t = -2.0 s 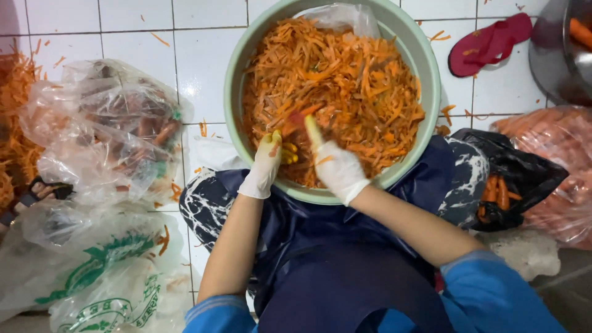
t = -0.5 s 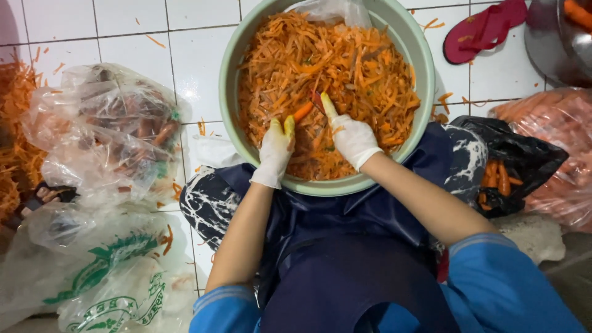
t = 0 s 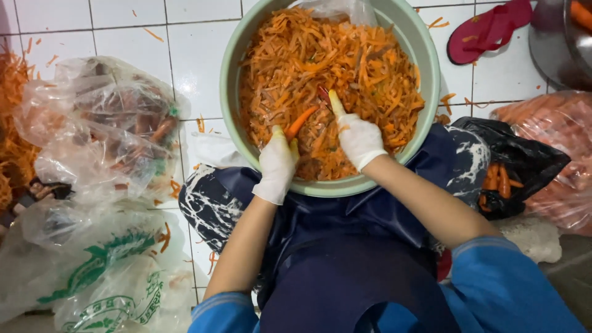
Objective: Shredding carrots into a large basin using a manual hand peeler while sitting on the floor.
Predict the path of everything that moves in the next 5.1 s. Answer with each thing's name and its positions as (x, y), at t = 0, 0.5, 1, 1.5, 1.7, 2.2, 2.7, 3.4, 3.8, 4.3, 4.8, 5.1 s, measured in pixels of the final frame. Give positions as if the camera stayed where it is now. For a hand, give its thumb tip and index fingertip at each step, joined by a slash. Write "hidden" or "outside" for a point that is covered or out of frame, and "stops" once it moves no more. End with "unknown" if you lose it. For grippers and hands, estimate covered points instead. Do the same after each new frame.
small orange carrot: (298, 124) (301, 123) (303, 127) (303, 131) (305, 127) (308, 128) (302, 131) (314, 131) (323, 130) (303, 123) (310, 133) (309, 135)
red hand peeler: (326, 97) (321, 103) (321, 105) (315, 120) (321, 103) (324, 108) (315, 115) (346, 92) (335, 120) (335, 101) (322, 119) (322, 123)
left hand: (296, 141)/(280, 135) (283, 137)/(291, 141) (296, 144)/(289, 141) (294, 140)/(295, 135) (289, 138)/(295, 142) (294, 133)/(296, 144) (298, 134)/(297, 144) (287, 140)/(295, 133) (310, 126)/(305, 106) (311, 131)/(309, 117) (313, 148)/(311, 124) (313, 146)/(307, 122)
right hand: (342, 124)/(347, 121) (343, 132)/(330, 100) (345, 129)/(329, 98) (332, 138)/(331, 127) (335, 126)/(339, 125) (344, 126)/(331, 100) (326, 135)/(341, 143) (333, 118)/(350, 104) (314, 145)/(328, 131) (337, 125)/(350, 111) (341, 137)/(343, 121) (339, 142)/(342, 127)

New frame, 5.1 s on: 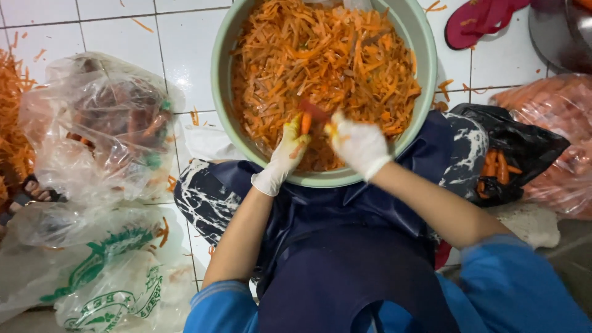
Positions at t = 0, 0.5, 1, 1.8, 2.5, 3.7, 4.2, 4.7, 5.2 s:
red hand peeler: (317, 113) (318, 113) (336, 94) (326, 99) (324, 105) (318, 112) (342, 82) (322, 118) (320, 116)
left hand: (309, 137)/(303, 111) (296, 126)/(300, 119) (301, 128)/(304, 116) (295, 124)/(305, 120) (292, 123)/(298, 113) (296, 111)/(305, 131) (290, 114)/(315, 139) (302, 126)/(302, 110) (304, 130)/(311, 122)
right hand: (335, 132)/(338, 117) (331, 134)/(343, 119) (341, 116)/(355, 109) (334, 120)/(346, 114) (337, 128)/(347, 122) (331, 132)/(338, 120) (347, 103)/(360, 93) (336, 135)/(349, 128) (332, 135)/(346, 126)

